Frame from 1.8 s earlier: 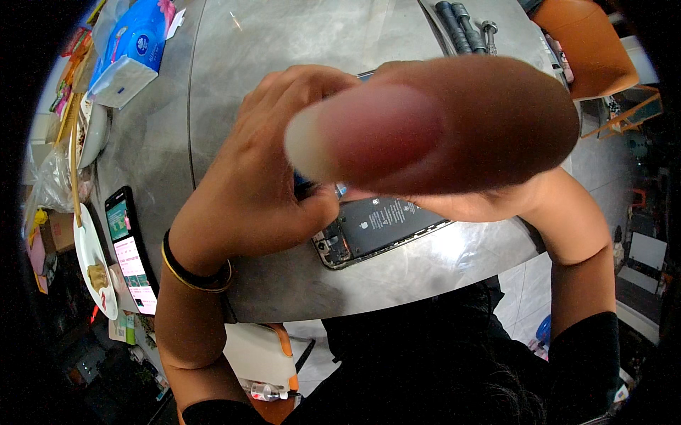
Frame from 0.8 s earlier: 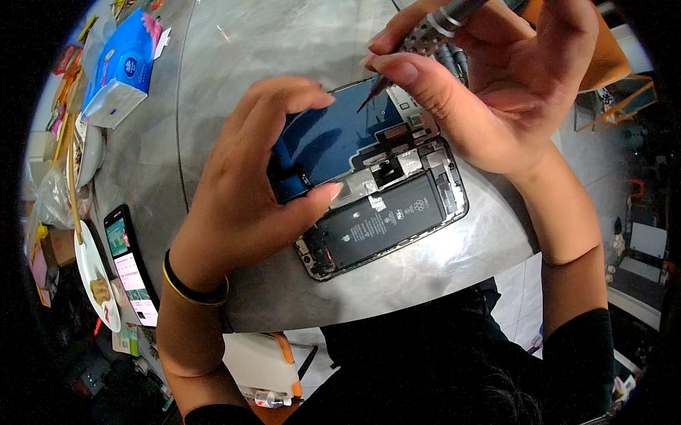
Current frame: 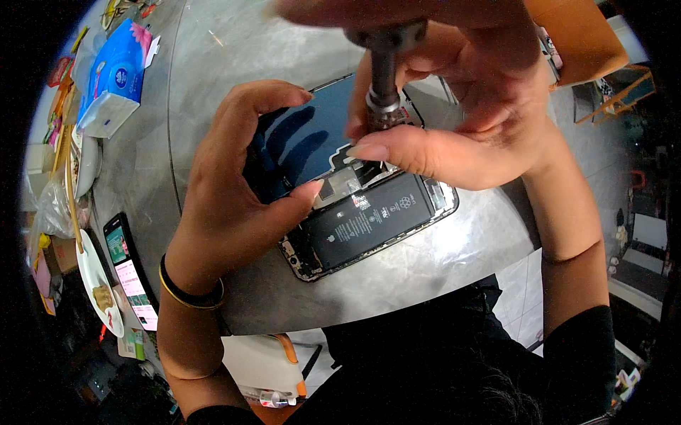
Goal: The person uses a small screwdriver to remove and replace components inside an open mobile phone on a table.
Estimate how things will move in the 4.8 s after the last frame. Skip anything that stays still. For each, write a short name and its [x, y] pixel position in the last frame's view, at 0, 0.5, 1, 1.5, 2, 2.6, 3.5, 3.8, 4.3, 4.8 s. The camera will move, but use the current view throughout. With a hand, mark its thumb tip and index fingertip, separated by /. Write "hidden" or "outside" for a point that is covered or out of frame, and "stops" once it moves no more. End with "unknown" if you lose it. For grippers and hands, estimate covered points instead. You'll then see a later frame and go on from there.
silver precision screwdriver with perforated grip: [385, 104] [390, 81] [368, 88] outside outside outside outside outside outside [398, 2]
opened phone's blue-backed display panel: [317, 135] [314, 136] [308, 141] [317, 131] [322, 128] [335, 147] [335, 154] stops
left hand: [306, 185]/[296, 103] [308, 182]/[300, 102] [308, 184]/[298, 103] [295, 164]/[276, 77] [304, 173]/[266, 86] [318, 213]/[285, 112] [282, 144]/[264, 109] [253, 119]/[245, 103] [278, 128]/[288, 96] [277, 136]/[276, 126]
right hand: [378, 120]/outside [367, 114]/outside [358, 108]/outside unknown

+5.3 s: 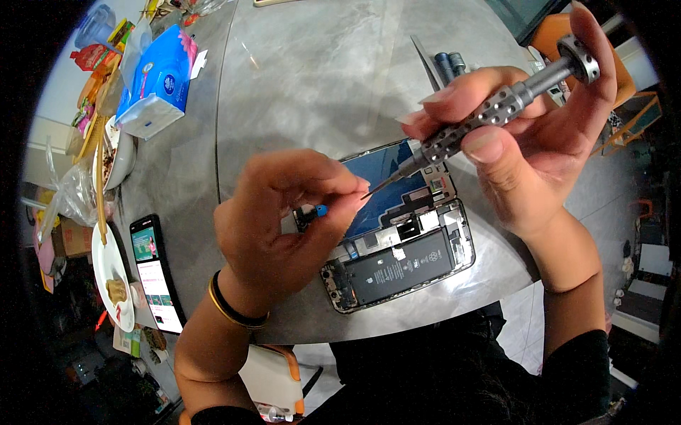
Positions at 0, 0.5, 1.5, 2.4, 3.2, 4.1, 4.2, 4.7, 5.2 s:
silver precision screwdriver with perforated grip: [484, 117] [485, 120] [486, 127] [490, 137] [492, 142] [500, 145] [495, 143] [499, 145] [512, 153]
left hand: [350, 201]/[322, 161] [346, 199]/[329, 161] [345, 198]/[328, 163] [355, 208]/[326, 163] [354, 199]/[327, 147] [355, 202]/[325, 145] [353, 202]/[323, 146] [357, 201]/[319, 142] [359, 219]/[338, 163]

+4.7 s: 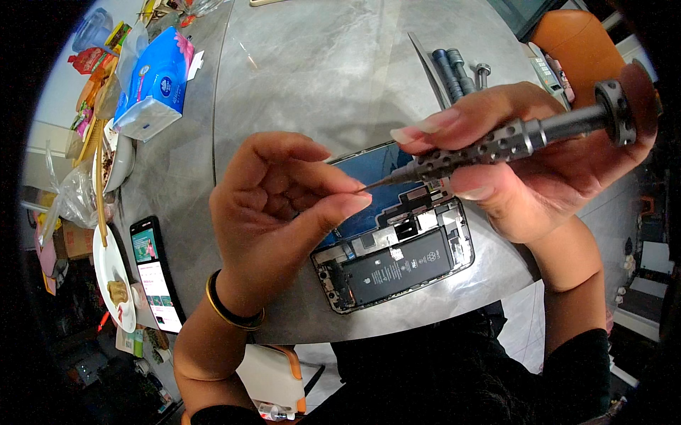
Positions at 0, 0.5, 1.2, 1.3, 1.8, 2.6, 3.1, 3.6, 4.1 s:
silver precision screwdriver with perforated grip: [498, 146] [511, 155] [495, 185] [492, 189] [505, 182] [547, 196] [542, 194] [535, 183] [538, 180]
left hand: [353, 203]/[314, 143] [355, 220]/[332, 164] [358, 210]/[346, 155] [360, 210]/[348, 155] [361, 208]/[349, 154] [312, 213]/[339, 152] [322, 215]/[347, 161] [319, 210]/[343, 161] [314, 199]/[335, 156]
right hand: [447, 182]/[593, 77] [474, 201]/[592, 76] [444, 218]/[444, 181] [443, 219]/[444, 182] [454, 216]/[456, 176] [488, 237]/[600, 84] [495, 257]/[503, 157] [509, 225]/[518, 147] [487, 224]/[568, 115]

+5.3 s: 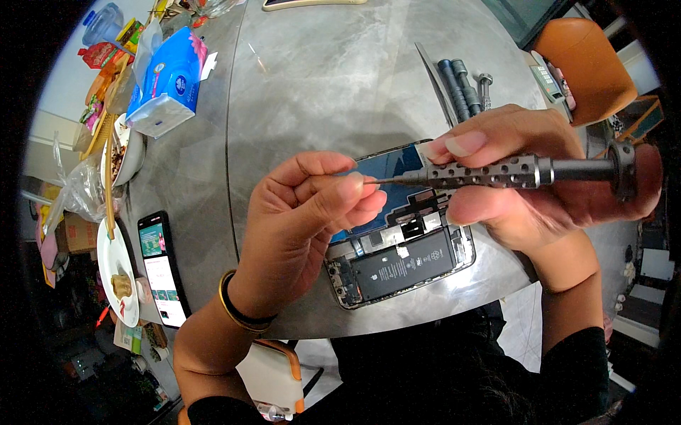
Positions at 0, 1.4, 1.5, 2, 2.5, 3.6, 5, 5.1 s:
silver precision screwdriver with perforated grip: [505, 173] [504, 179] [502, 187] [496, 236] [483, 265] [491, 264] [433, 216] [439, 225]
left hand: [340, 182]/[345, 160] [337, 178]/[349, 160] [334, 179]/[346, 161] [325, 174]/[341, 154] [317, 178]/[335, 145] [327, 177]/[339, 157] [263, 135]/[282, 124] [266, 141]/[281, 129]
right hand: [447, 218]/[467, 154] [457, 234]/[469, 164] [439, 253]/[452, 170] [497, 325]/[443, 197] [557, 364]/[443, 257] [500, 330]/[463, 239] [430, 246]/[416, 195] [432, 250]/[412, 204]

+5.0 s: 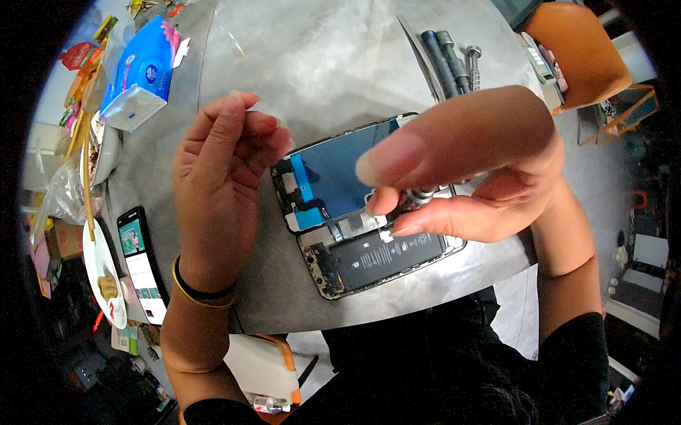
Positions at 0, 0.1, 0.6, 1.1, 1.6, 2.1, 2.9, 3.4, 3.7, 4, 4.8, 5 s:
left hand: [228, 116]/[249, 103] [230, 122]/[247, 108] [345, 199]/[378, 195] [351, 211]/[373, 202] [352, 219]/[375, 185] [349, 214]/[384, 192] [335, 203]/[344, 145] [339, 191]/[363, 176] [354, 205]/[388, 185] [361, 216]/[382, 196] [358, 205]/[387, 139] [362, 205]/[380, 174]

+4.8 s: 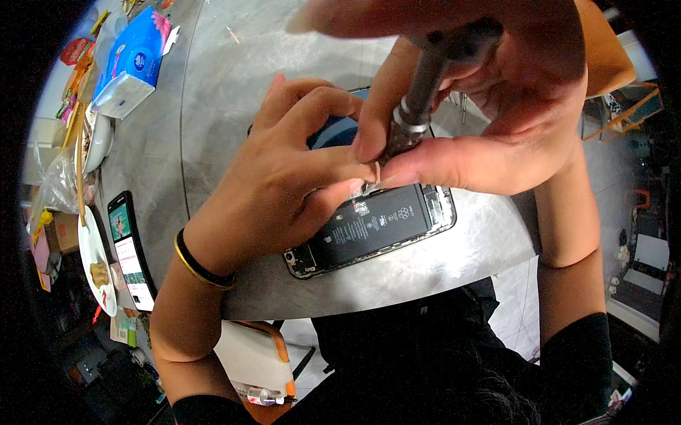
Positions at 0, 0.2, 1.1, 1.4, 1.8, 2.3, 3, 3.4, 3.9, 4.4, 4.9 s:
left hand: [339, 184]/[367, 111] [342, 183]/[360, 149] [341, 176]/[333, 151] [345, 177]/[342, 143] [336, 189]/[344, 138] [339, 188]/[347, 139] [340, 179]/[357, 130] [345, 180]/[349, 161] [330, 179]/[344, 133] [338, 192]/[356, 138] [336, 191]/[356, 138]

